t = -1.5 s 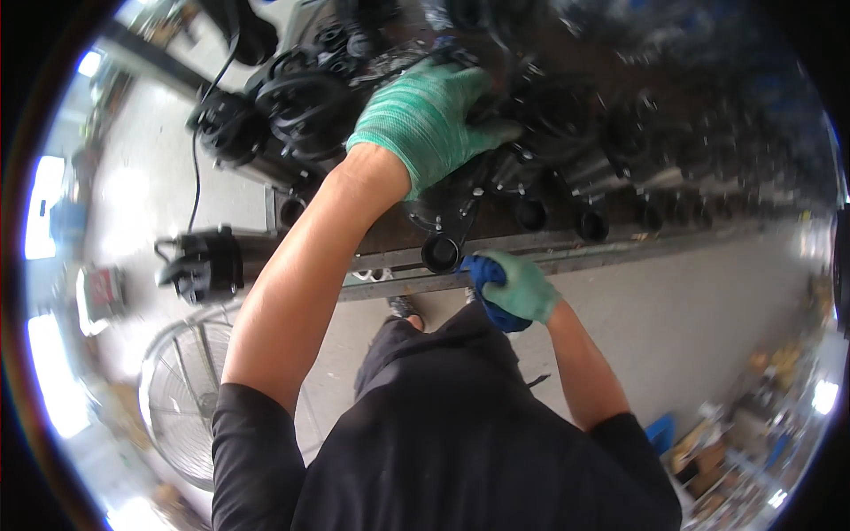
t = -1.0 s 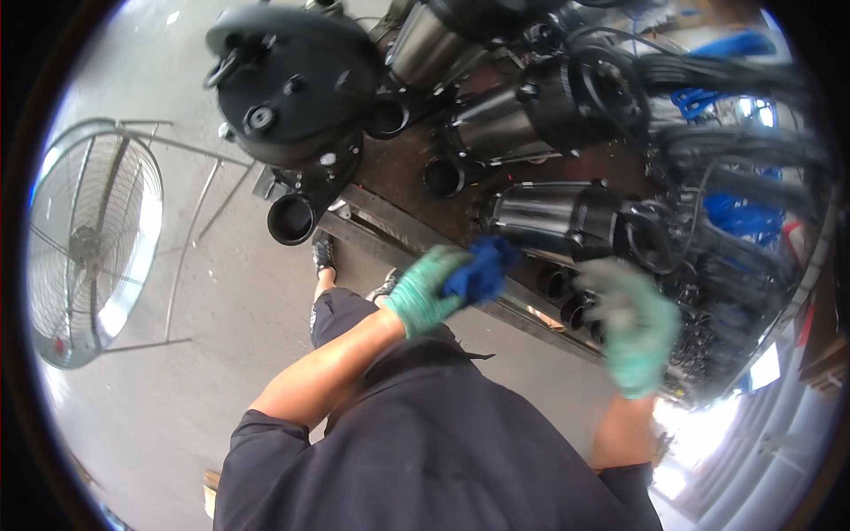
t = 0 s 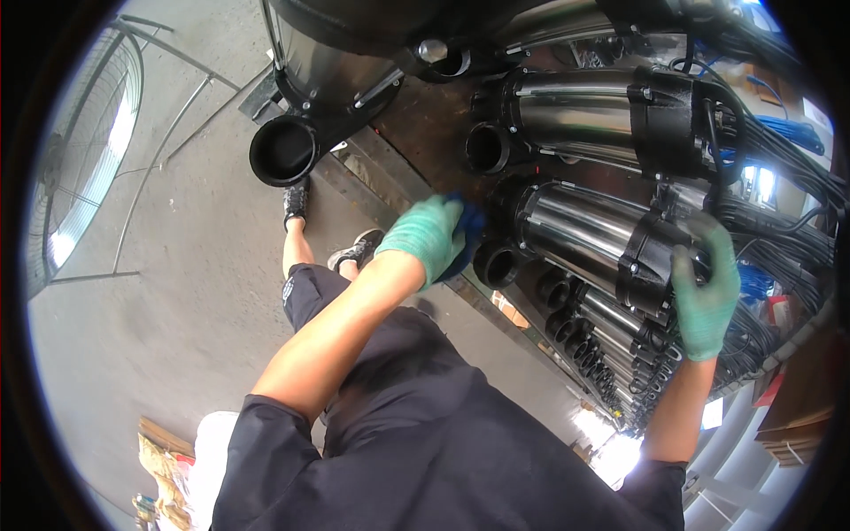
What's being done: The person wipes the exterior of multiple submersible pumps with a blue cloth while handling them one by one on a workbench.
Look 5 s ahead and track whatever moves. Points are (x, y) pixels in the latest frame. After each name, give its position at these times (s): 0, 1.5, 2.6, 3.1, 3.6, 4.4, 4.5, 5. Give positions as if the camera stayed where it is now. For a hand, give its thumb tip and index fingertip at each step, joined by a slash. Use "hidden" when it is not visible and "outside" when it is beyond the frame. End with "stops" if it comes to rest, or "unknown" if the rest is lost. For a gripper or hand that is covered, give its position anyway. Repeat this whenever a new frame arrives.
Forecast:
blue cloth: (465, 232) (482, 232) (457, 250) (468, 286) (571, 345) (558, 244) (522, 253) (559, 262)
black and steel submersible pump: (604, 242) (595, 250) (593, 241) (634, 271) (663, 296) (638, 281) (639, 283) (641, 274)
left hand: (463, 235)/(459, 217) (474, 234)/(484, 208) (444, 243)/(456, 215) (466, 297)/(480, 267) (589, 359)/(613, 334) (685, 278)/(689, 257) (687, 279)/(690, 258) (690, 277)/(692, 248)
right hand: (683, 252)/(691, 232) (671, 258)/(687, 263) (669, 218)/(681, 211) (658, 268)/(683, 250) (553, 355)/(587, 342) (559, 241)/(538, 247) (542, 248)/(519, 246) (570, 260)/(552, 263)

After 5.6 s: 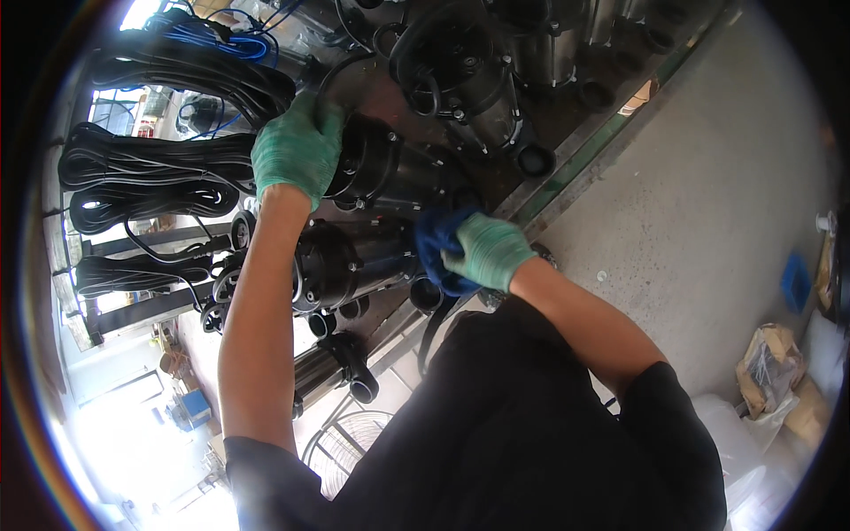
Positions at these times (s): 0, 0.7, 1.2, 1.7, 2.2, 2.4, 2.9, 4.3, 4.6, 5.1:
blue cloth: (441, 242) (400, 165) (394, 183) (378, 177) (442, 182) (384, 192) (401, 169) (394, 193) (422, 155) (426, 156)
black and steel submersible pump: (379, 167) (341, 171) (341, 194) (349, 213) (374, 219) (363, 247) (369, 232) (335, 262) stops
black and steel submersible pump: (462, 77) (462, 77) (462, 77) (462, 77) (462, 77) (462, 77) (462, 77) (478, 214) (505, 187) (491, 94)
left hand: (333, 101)/(310, 104) (307, 123)/(303, 127) (314, 147)/(305, 143) (313, 179)/(315, 181) (327, 232)/(329, 225) (328, 244)/(331, 238) (334, 237)/(332, 235) (434, 265)/(416, 243) (462, 264)/(447, 239) (415, 93)/(410, 76)
right hand: (447, 254)/(466, 240) (360, 223)/(368, 190) (363, 231)/(374, 196) (364, 132)/(379, 132) (439, 182)/(439, 176) (414, 211)/(408, 195) (413, 186)/(414, 182) (375, 197)/(386, 203) (403, 186)/(398, 183) (348, 175)/(344, 183)

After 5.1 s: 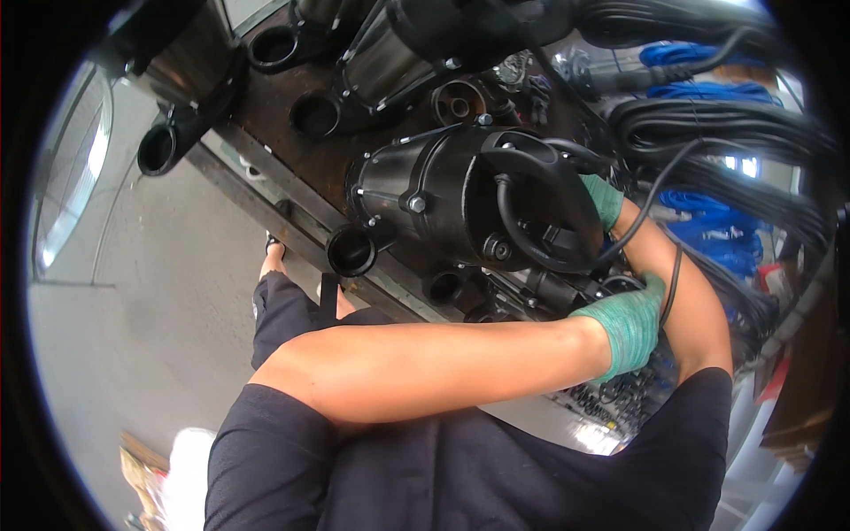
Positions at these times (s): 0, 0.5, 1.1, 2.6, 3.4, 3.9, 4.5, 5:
blue cloth: (532, 283) (518, 266) hidden hidden (688, 317) (549, 275) (559, 283) (559, 279)
black and steel submersible pump: (538, 292) (550, 281) (554, 264) (548, 278) (554, 245) (513, 241) (514, 235) (512, 228)
left hand: (609, 346)/(615, 331) (623, 333)/(626, 322) (625, 343)/(636, 324) (619, 350)/(627, 327) (652, 267)/(651, 244) (619, 249)/(616, 230) (580, 192)/(590, 187) (570, 184)/(588, 181)
right hand: (530, 185)/(509, 156) (545, 205)/(523, 193) (522, 211)/(505, 197) (506, 196)/(498, 196) (685, 312)/(694, 287) (559, 293)/(563, 283) (555, 298)/(561, 298) (550, 299)/(552, 302)

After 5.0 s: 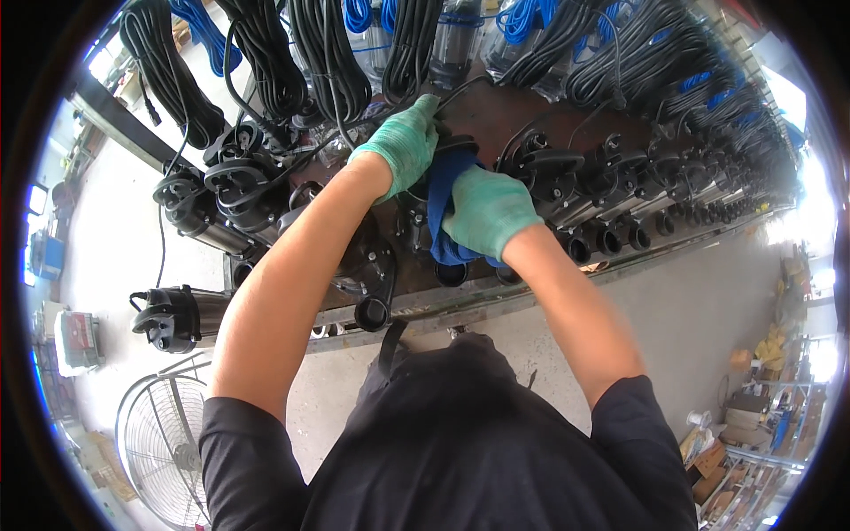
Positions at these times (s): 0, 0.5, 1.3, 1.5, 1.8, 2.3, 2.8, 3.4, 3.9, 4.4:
blue cloth: (449, 202) (441, 220) (436, 230) (391, 229) (437, 239) (472, 212) (522, 157) (514, 142) (438, 267) (435, 259)
black and steel submersible pump: (428, 206) (444, 168) (443, 175) (430, 174) (441, 179) (432, 193) (430, 188) (437, 191) (429, 190) (423, 217)
left hand: (393, 157)/(408, 136) (392, 154)/(407, 134) (390, 147)/(404, 132) (392, 150)/(401, 137) (397, 154)/(407, 135) (390, 151)/(407, 131) (387, 163)/(400, 137) (394, 162)/(399, 138) (494, 310)/(454, 254) (431, 256)/(410, 255)
right hand: (456, 218)/(473, 214) (451, 230)/(465, 222) (456, 245)/(459, 240) (427, 239)/(431, 237) (469, 257)/(470, 252) (465, 225)/(480, 223) (518, 141)/(518, 129) (510, 115)/(500, 114) (456, 270)/(441, 243) (411, 163)/(404, 136)

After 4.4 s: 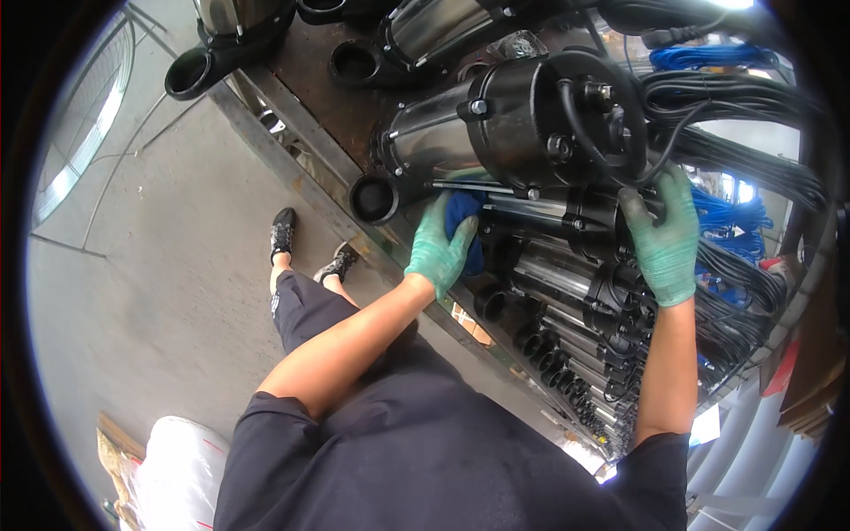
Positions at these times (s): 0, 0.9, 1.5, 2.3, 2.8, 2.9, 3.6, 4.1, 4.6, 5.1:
blue cloth: (464, 226) (468, 230) (464, 234) (478, 220) (439, 242) (451, 236) (467, 303) (530, 349) (581, 371) (584, 325)
black and steel submersible pump: (564, 219) (591, 216) (568, 219) (570, 221) (561, 222) (563, 224) (574, 207) (556, 228) stops
left hand: (468, 221)/(448, 193) (470, 204)/(462, 190) (466, 211)/(461, 191) (465, 222)/(476, 183) (434, 258)/(444, 225) (446, 252)/(455, 221) (462, 299)/(491, 268) (534, 332)/(530, 312) (663, 318)/(675, 314) (634, 310)/(632, 305)
right hand: (633, 193)/(647, 173) (655, 206)/(662, 199) (607, 240)/(628, 217) (606, 235)/(629, 214) (607, 239)/(627, 219) (608, 233)/(629, 215) (623, 167)/(637, 156) (501, 358)/(571, 348) (567, 366)/(590, 376) (542, 323)/(573, 317)

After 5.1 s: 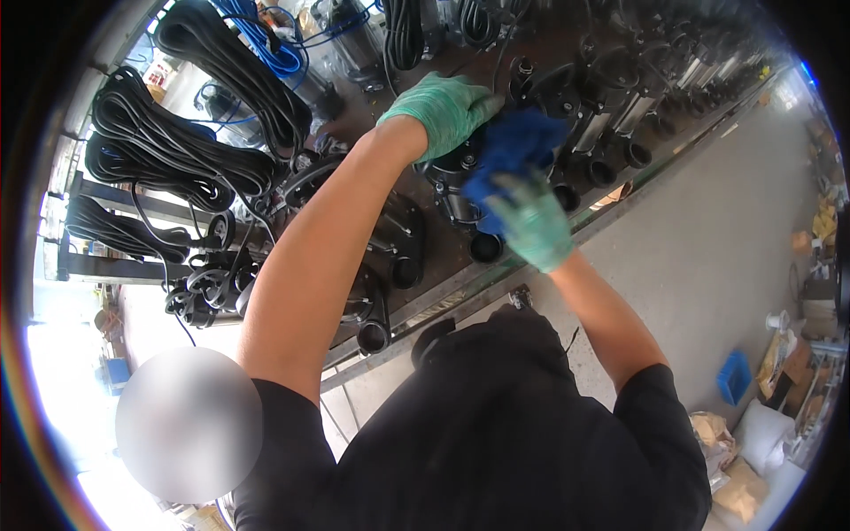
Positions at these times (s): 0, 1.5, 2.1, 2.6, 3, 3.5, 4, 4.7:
blue cloth: (515, 159) (499, 256) (496, 244) (492, 251) (507, 235) (469, 236) (480, 225) (429, 232)
black and steel submersible pump: (458, 166) (463, 168) (462, 170) (465, 170) (466, 171) (424, 212) (427, 264) (452, 277)
left hand: (480, 108)/(489, 97) (491, 117)/(469, 102) (480, 120)/(464, 106) (488, 118)/(470, 104) (492, 117)/(470, 106) (437, 182)/(408, 191) (449, 286)/(432, 308) (489, 302)/(469, 305)
right hand: (506, 211)/(492, 185) (501, 239)/(501, 225) (484, 230)/(489, 222) (491, 216)/(494, 216) (457, 240)/(459, 237) (485, 210)/(486, 191) (472, 224)/(467, 208) (448, 227)/(436, 228)

